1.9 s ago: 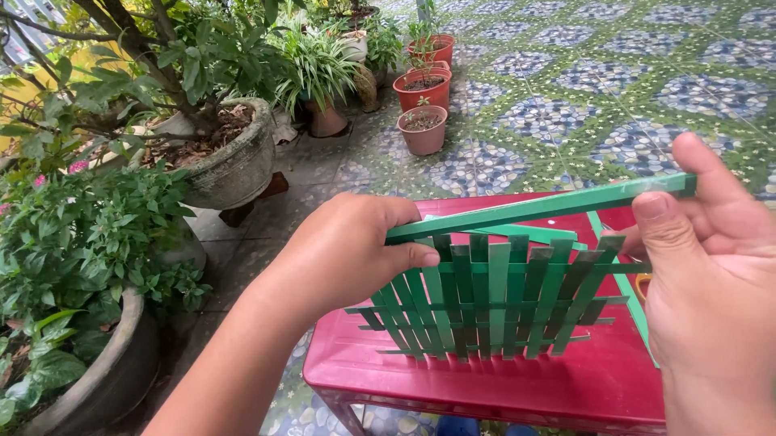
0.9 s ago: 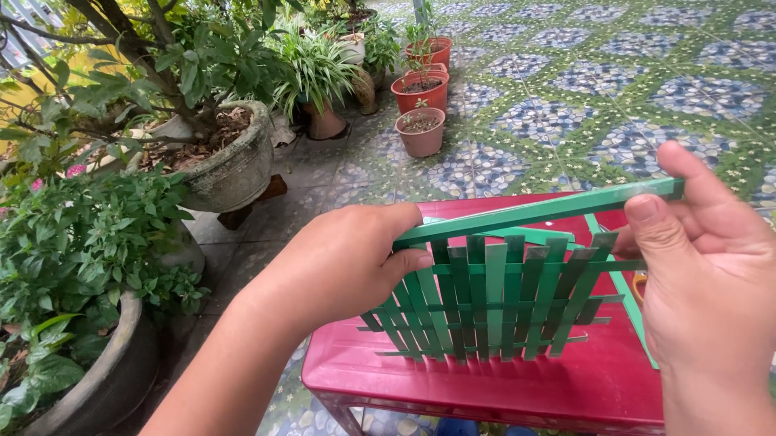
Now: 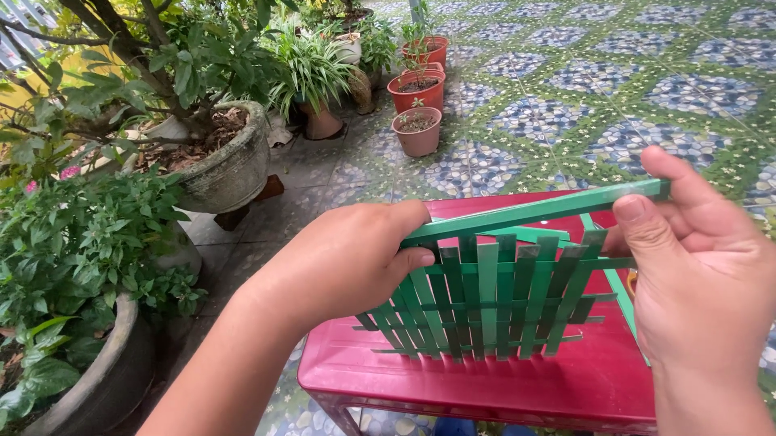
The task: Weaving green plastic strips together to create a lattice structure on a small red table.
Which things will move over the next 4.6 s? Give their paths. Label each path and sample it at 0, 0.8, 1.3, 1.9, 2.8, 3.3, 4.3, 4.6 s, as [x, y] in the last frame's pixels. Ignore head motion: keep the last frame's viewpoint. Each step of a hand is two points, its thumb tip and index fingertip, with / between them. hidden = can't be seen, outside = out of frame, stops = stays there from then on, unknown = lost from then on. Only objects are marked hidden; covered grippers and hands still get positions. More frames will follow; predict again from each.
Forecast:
left hand: [424, 257]/[396, 247] [429, 253]/[396, 247] [451, 251]/[425, 241] [447, 247]/[417, 241] [462, 252]/[430, 245] [460, 251]/[432, 243] [481, 249]/[446, 240] [482, 256]/[469, 227]
right hand: [622, 195]/[651, 151] [609, 203]/[629, 167] [616, 198]/[637, 162] [611, 207]/[625, 173] [618, 211]/[631, 180] [626, 221]/[639, 190] [613, 219]/[625, 196] [610, 223]/[618, 198]

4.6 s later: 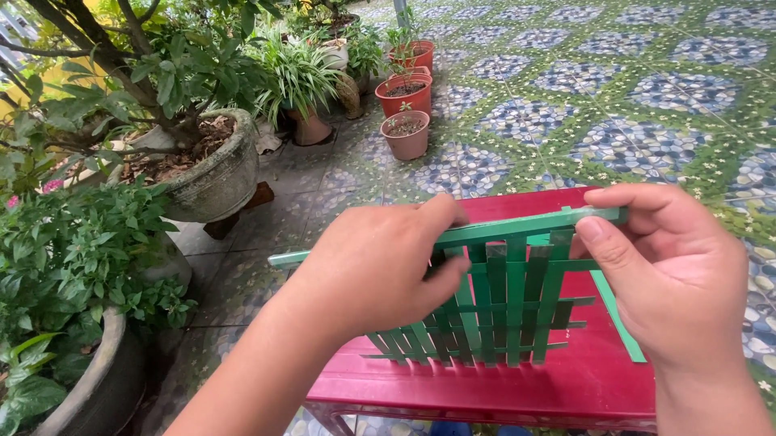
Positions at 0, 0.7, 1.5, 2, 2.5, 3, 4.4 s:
taped double green edging strip: [451, 236] [451, 239] [445, 236] [442, 238] [440, 240] [436, 239] [432, 236]
left hand: [458, 259]/[446, 231] [471, 253]/[444, 248] [485, 247]/[455, 245] [495, 252]/[470, 249] [492, 251]/[467, 251] [527, 254]/[491, 245] [509, 260]/[491, 246]
right hand: [581, 223]/[588, 199] [578, 230]/[586, 203] [576, 228]/[579, 200] [571, 230]/[574, 200] [566, 233]/[565, 211] [558, 235]/[562, 211] [554, 227]/[554, 205]

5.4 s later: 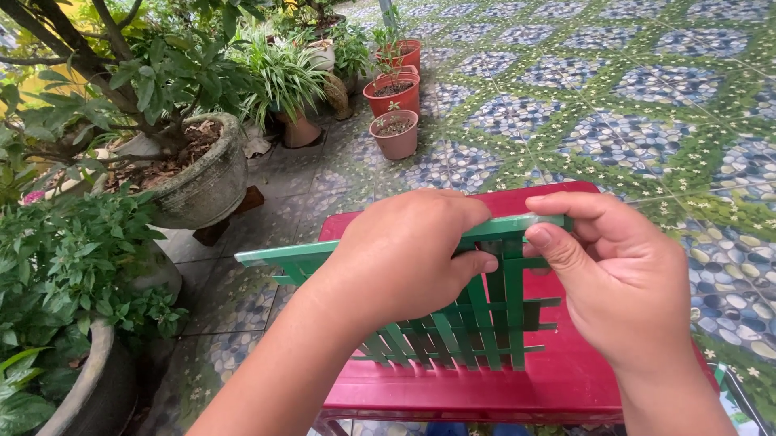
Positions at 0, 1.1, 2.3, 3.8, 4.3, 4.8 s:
woven green plastic lattice: [443, 312] [443, 313] [449, 320] [460, 323] [464, 328] [444, 300]
taped double green edging strip: [410, 239] [410, 238] [411, 242] [423, 240] [428, 243] [430, 234]
left hand: [488, 262]/[459, 252] [488, 262]/[459, 251] [486, 260]/[463, 247] [508, 250]/[487, 242] [512, 250]/[491, 248] [419, 256]/[398, 228]
right hand: [534, 228]/[533, 204] [532, 229]/[534, 202] [536, 231]/[535, 208] [526, 248]/[528, 212] [524, 267]/[525, 248] [531, 277]/[533, 251]

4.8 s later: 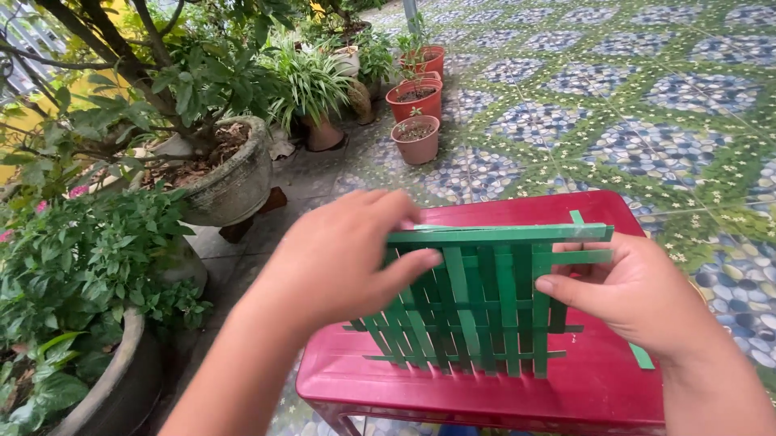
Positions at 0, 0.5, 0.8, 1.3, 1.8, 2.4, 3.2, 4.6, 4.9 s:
taped double green edging strip: [446, 236] [470, 235] [469, 235] [470, 241] [464, 239] [469, 239] [465, 240] stops
left hand: [434, 256]/[416, 229] [416, 273]/[404, 244] [398, 279]/[397, 200] [341, 270]/[347, 235] [335, 255]/[350, 235] [298, 323]/[299, 305] [362, 347]/[366, 351] [461, 250]/[459, 225] [476, 235]/[468, 237]
right hand: [546, 283]/[549, 257] [562, 287]/[574, 248] [558, 289]/[568, 254] [624, 231]/[630, 176] [596, 225]/[592, 212] [593, 233]/[592, 216] [591, 230]/[588, 218] [573, 245]/[580, 223] [569, 244]/[575, 222]

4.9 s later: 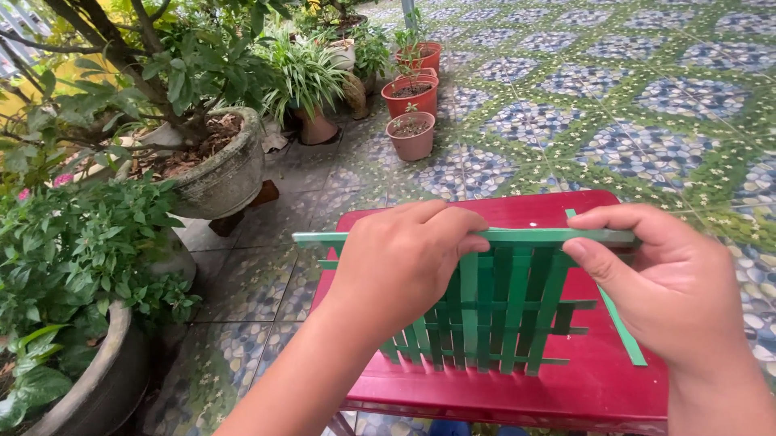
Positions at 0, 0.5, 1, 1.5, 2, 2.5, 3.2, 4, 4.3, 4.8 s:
woven green plastic lattice: [458, 304] [459, 306] [464, 309] [453, 299] [450, 304] [453, 304] [452, 301] [452, 303] [450, 293] [456, 264]
taped double green edging strip: [466, 237] [465, 240] [469, 240] [469, 227] [466, 236] [467, 235] [464, 230] [467, 235] [460, 218] [467, 177]
left hand: [481, 233]/[472, 235] [468, 230]/[474, 240] [487, 238]/[461, 251] [305, 274]/[266, 244] [316, 243]/[331, 240] [334, 267]/[342, 266] [337, 274]/[343, 277] [351, 309]/[347, 292] [368, 328]/[364, 322] [368, 296]/[353, 271]
right hand: [572, 243]/[578, 221] [570, 239]/[570, 231] [573, 237]/[572, 228] [581, 240]/[586, 219] [595, 228]/[579, 209] [597, 249]/[589, 244] [586, 271]/[577, 265] [571, 312]/[563, 302] [560, 302]/[561, 305] [550, 272]/[543, 261]

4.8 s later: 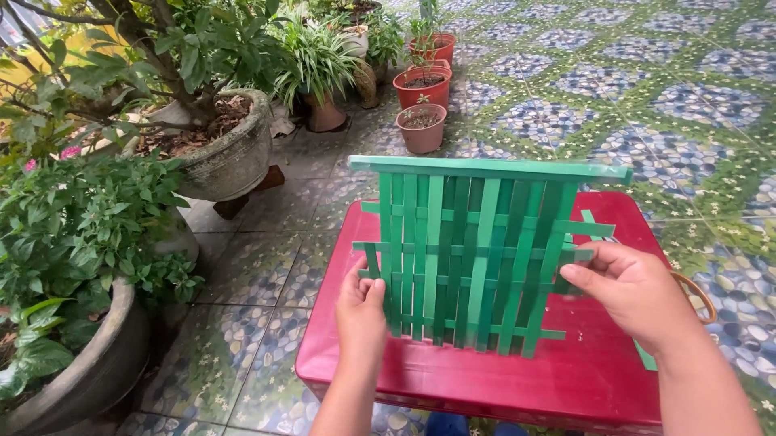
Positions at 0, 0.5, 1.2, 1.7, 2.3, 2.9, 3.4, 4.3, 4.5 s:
woven green plastic lattice: [470, 257] [482, 248] [482, 279] [477, 237] [478, 244] [483, 239] [485, 242] [482, 257] [488, 252]
taped double green edging strip: [487, 168] [507, 156] [478, 202] [463, 291] [477, 304] [482, 304] [484, 304] [481, 302] [487, 296]
left hand: [378, 283]/[364, 258] [391, 269]/[366, 239] [377, 269]/[370, 222] [374, 249]/[377, 252] [386, 255]/[391, 255] [393, 259]/[397, 255] [401, 268]/[402, 257] [399, 267]/[395, 246] [403, 266]/[408, 264]
right hand: [567, 270]/[560, 258] [571, 264]/[568, 258] [587, 259]/[593, 236] [614, 259]/[580, 247] [582, 263]/[584, 255] [573, 275]/[587, 276] [574, 293]/[570, 297] [567, 283]/[561, 271] [574, 276]/[568, 267]

